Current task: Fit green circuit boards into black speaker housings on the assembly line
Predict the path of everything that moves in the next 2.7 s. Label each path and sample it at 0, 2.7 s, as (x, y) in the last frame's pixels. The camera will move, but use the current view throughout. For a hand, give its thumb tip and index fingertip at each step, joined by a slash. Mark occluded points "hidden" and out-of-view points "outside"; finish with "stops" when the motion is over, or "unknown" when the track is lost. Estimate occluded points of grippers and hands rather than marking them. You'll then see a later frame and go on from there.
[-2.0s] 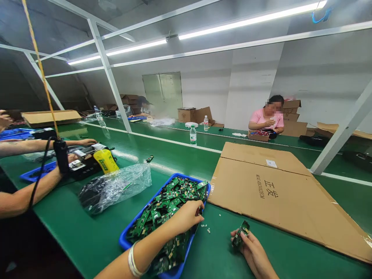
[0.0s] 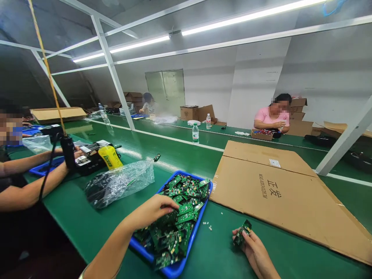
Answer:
left hand: (173, 209)/(179, 211) (155, 204)/(158, 203)

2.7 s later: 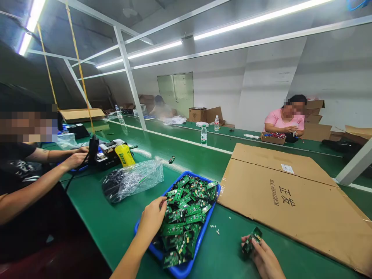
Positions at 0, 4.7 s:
left hand: (165, 201)/(168, 201) (255, 239)/(257, 239)
right hand: (253, 238)/(246, 238) (295, 216)/(281, 211)

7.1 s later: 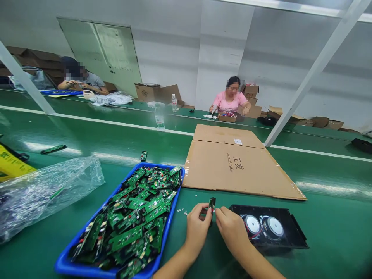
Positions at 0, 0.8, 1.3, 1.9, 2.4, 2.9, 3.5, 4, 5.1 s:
green circuit board: (209, 210) (210, 212) (212, 213) (210, 211) (218, 217) (219, 216) (228, 208) (230, 215) (223, 212)
black speaker housing: (268, 229) (268, 229) (266, 228) (249, 226) (246, 224) (249, 225) (252, 227) (249, 228) (247, 225)
left hand: (211, 209)/(212, 208) (211, 211)/(215, 209) (214, 204)/(210, 207) (210, 206)/(201, 197) (221, 219)/(214, 207) (221, 218)/(215, 206) (233, 210)/(232, 205) (235, 216)/(235, 210) (230, 210)/(230, 210)
right hand: (220, 211)/(216, 219) (219, 212)/(216, 218) (241, 233)/(234, 214) (236, 236)/(233, 233) (242, 229)/(232, 224) (240, 217)/(238, 221) (237, 215)/(232, 220) (238, 217)/(235, 226) (246, 224)/(243, 217)

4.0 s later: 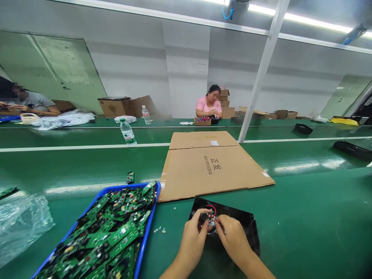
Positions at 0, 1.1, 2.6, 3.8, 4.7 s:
green circuit board: (208, 220) (200, 219) (205, 224) (210, 224) hidden
left hand: (211, 220)/(212, 214) (205, 215)/(206, 216) (207, 225)/(209, 226) (209, 226)/(210, 230) (208, 237)/(209, 218)
right hand: (216, 220)/(216, 230) (223, 225)/(221, 219) (215, 227)/(216, 238) (218, 224)/(208, 214) (235, 249)/(224, 210)

